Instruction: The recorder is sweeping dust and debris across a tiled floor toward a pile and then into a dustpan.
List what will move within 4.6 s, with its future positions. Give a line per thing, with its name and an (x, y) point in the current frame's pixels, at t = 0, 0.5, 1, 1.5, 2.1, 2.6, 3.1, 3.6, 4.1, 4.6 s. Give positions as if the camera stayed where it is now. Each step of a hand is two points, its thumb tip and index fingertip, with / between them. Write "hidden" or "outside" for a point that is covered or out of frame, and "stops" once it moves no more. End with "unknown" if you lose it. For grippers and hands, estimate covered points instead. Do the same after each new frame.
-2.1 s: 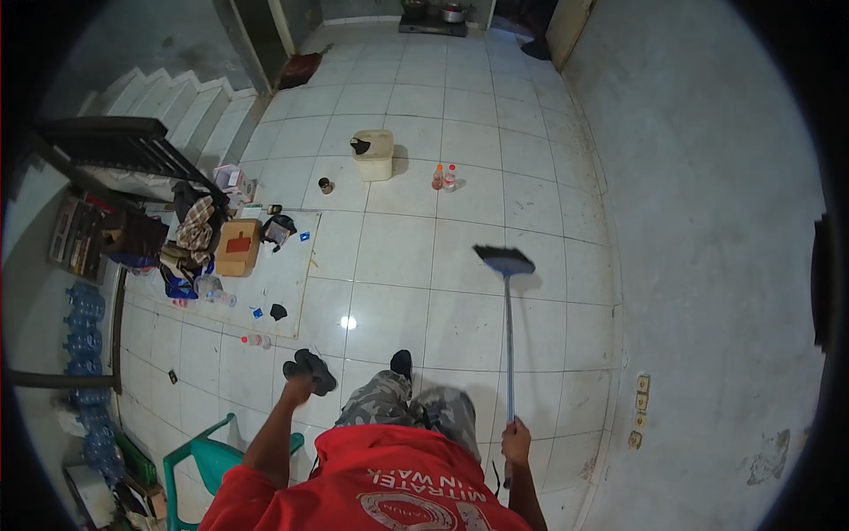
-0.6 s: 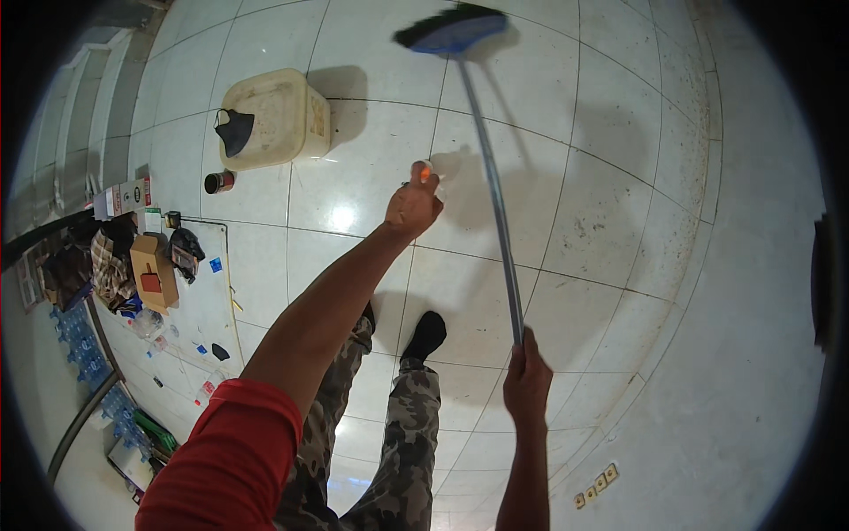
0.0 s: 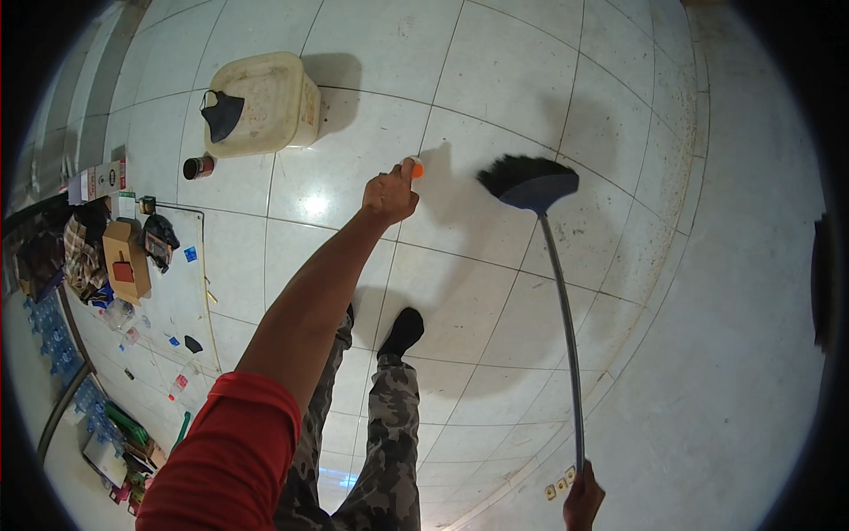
blue broom with black bristles: (553, 252) (420, 167) (408, 211) (520, 233) (207, 348) (305, 288) (161, 361) (196, 329) (203, 339) (235, 282)
two small plastic bottles with orange and red caps: (413, 170) (404, 179) (309, 245) (247, 301) (245, 352) (242, 354) (239, 355) (237, 356) (225, 355) (219, 358)
left hand: (412, 189)/(409, 163) (399, 178)/(388, 177) (291, 257)/(282, 258) (226, 322)/(221, 320) (231, 368)/(228, 367) (236, 375)/(225, 369) (235, 375)/(226, 370) (237, 378)/(228, 372) (229, 369)/(220, 363) (231, 374)/(219, 366)
right hand: (581, 472)/(586, 458) (561, 358)/(563, 335) (558, 406)/(559, 382) (579, 473)/(591, 455) (309, 408)/(301, 385) (456, 520)/(456, 499) (215, 382)/(208, 367) (260, 431)/(247, 406) (287, 407)/(275, 383) (356, 489)/(353, 465)

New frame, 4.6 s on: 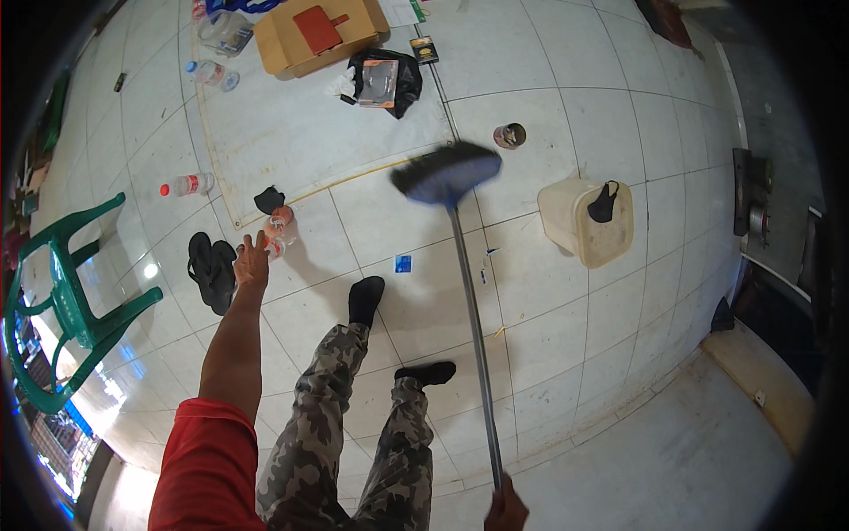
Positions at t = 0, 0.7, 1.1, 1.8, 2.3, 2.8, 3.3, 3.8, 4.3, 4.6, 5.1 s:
blue broom with black bristles: (463, 259) (473, 272) (472, 328) (520, 413) (500, 376) (590, 258) (582, 269) (581, 284) (521, 251) (513, 253) (523, 207)
cream plastic lidded container: (589, 220) (589, 220) (589, 220) (589, 220) (591, 208) (477, 240) (361, 227) (382, 242) stops
small open tin can: (509, 135) (509, 135) (509, 135) (509, 135) (509, 135) (509, 135) (509, 135) (509, 135) (465, 128) (447, 128) (430, 126)
small blue wrapper: (403, 264) (403, 264) (403, 264) (503, 369) (522, 396) stops
left hand: (265, 256)/(262, 233) (252, 258)/(234, 233) (247, 259)/(236, 252) (370, 229)/(350, 218) (564, 209)/(549, 199) (422, 240)/(416, 233) (304, 243)/(297, 244) (355, 255)/(342, 230) (384, 274)/(399, 237) (394, 277)/(399, 246) (392, 254)/(397, 229)
right hand: (497, 492)/(506, 475) (485, 478)/(492, 465) (477, 514)/(486, 500) outside (450, 513)/(455, 506) (532, 417)/(539, 405) (554, 410)/(560, 400) (533, 436)/(542, 424) (508, 409)/(517, 394) (499, 418)/(507, 404) (499, 365)/(510, 348)

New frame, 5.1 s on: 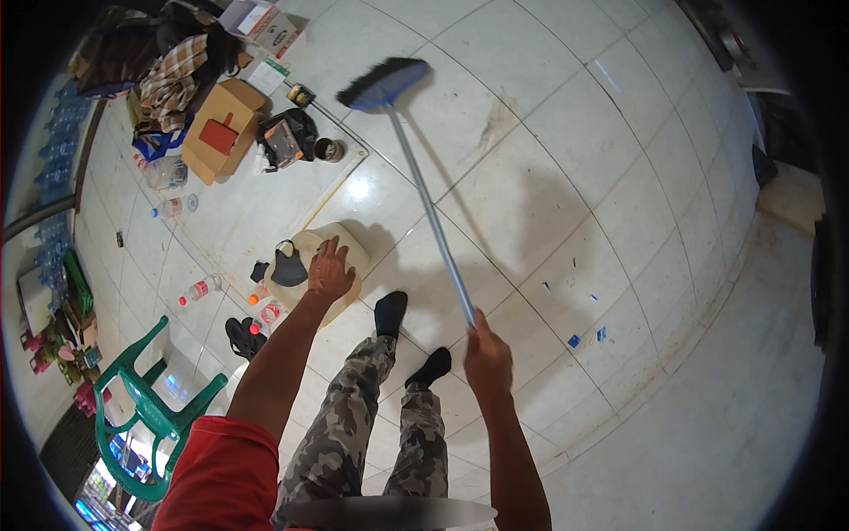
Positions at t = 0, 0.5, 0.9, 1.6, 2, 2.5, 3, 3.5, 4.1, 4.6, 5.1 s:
blue broom with black bristles: (415, 173) (545, 350) (515, 249) (612, 394) (521, 61) (661, 320) outside (700, 239) outside outside outside
left hand: (350, 273)/(343, 250) (312, 332)/(323, 307) (335, 314)/(352, 269) (254, 304)/(241, 259) (314, 163)/(319, 106) (280, 91)/(278, 62) (284, 71)/(285, 38) (298, 63)/(293, 40) outside (261, 5)/(251, 1) outside
right hand: (471, 334)/(478, 313) (531, 493)/(539, 483) (492, 448)/(512, 421) outside/(581, 517) (542, 250)/(546, 215) (641, 468)/(653, 443) (505, 77)/(501, 61) (712, 373)/(713, 355) outside outside outside

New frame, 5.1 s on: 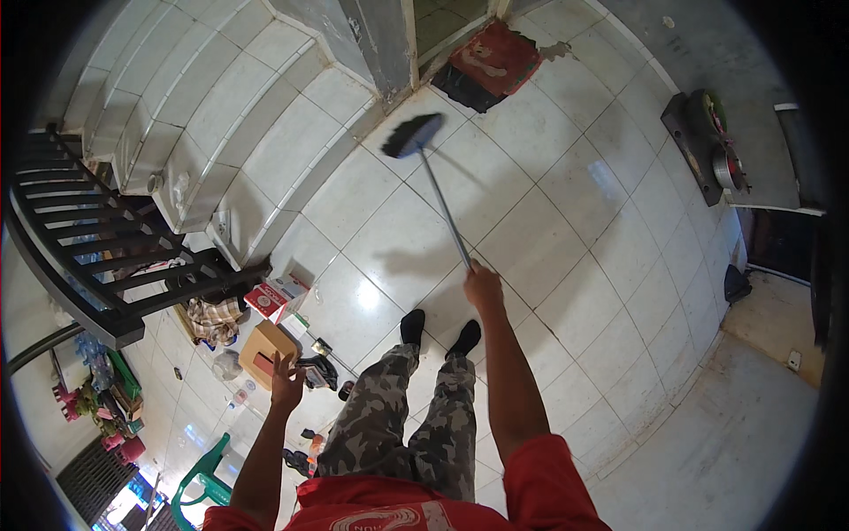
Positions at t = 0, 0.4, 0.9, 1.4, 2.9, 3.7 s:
blue broom with black bristles: (435, 186) (453, 147) (429, 166) (521, 289) (557, 266) (520, 205)
left hand: (310, 372)/(301, 355) (325, 392)/(312, 375) (345, 387)/(331, 370) (332, 411)/(328, 404) (393, 320)/(392, 290) (483, 248)/(485, 216)
right hand: (476, 272)/(479, 262) (478, 220)/(480, 217) (483, 249)/(484, 238) (561, 428)/(566, 407) (561, 372)/(562, 359) (553, 309)/(549, 295)

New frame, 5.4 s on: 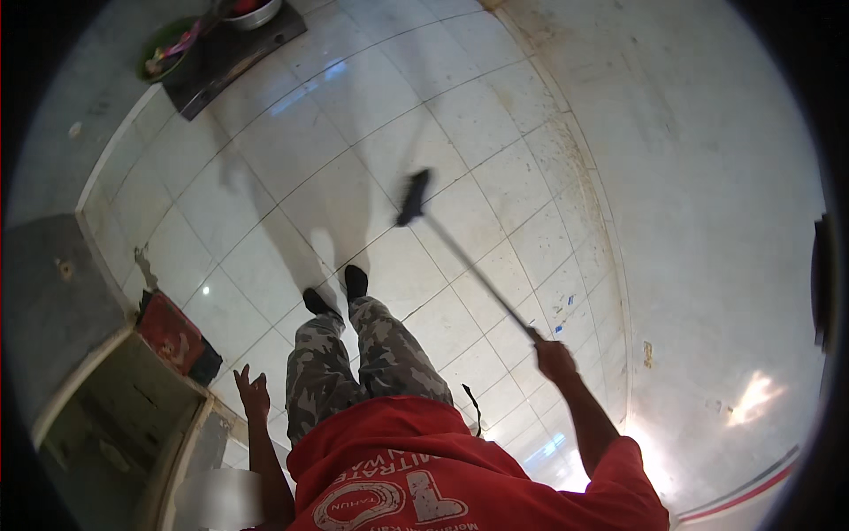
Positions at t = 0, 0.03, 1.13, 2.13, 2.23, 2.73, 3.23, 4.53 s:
blue broom with black bristles: (454, 246) (430, 245) (302, 210) (332, 139) (278, 141) (434, 90) (368, 41) (477, 134)
left hand: (260, 376)/(246, 367) (260, 372)/(245, 362) (235, 297)/(220, 285) (240, 255)/(224, 244) (229, 245)/(213, 233) (204, 197)/(190, 189) (335, 71)/(331, 51) (295, 69)/(297, 52)
right hand: (538, 350)/(539, 347) (520, 348)/(520, 343) (436, 271)/(419, 256) (462, 212)/(450, 195) (381, 185)/(370, 176) (493, 155)/(494, 153) (434, 104)/(430, 99) (519, 222)/(516, 213)

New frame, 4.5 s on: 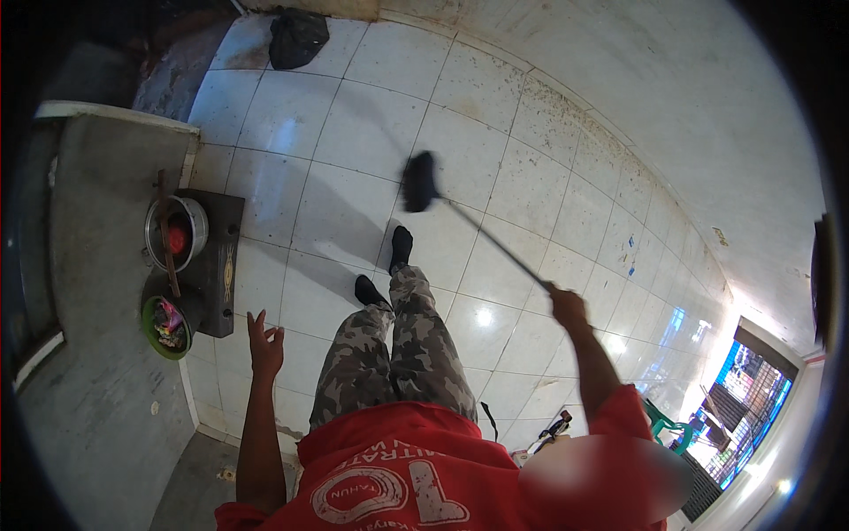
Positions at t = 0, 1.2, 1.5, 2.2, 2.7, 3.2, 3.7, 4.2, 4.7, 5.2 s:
blue broom with black bristles: (467, 219) (619, 272) (555, 295) (588, 309) (529, 321) (607, 278) (601, 332) (574, 365) (614, 353) (572, 362)
left hand: (282, 329)/(266, 308) (347, 354)/(330, 333) (359, 353)/(343, 331) (429, 285)/(438, 254) (411, 275)/(422, 244) (494, 269)/(504, 242) (531, 288)/(541, 263) (526, 274)/(536, 252) (551, 287)/(561, 269) (563, 309)/(571, 290)
right hand: (551, 298)/(545, 286) (636, 343)/(638, 332) (562, 415)/(566, 401) (547, 354)/(544, 351) (481, 409)/(485, 402) (558, 344)/(558, 339) (557, 377)/(558, 375) (522, 418)/(520, 415) (573, 388)/(571, 386) (540, 438)/(543, 432)

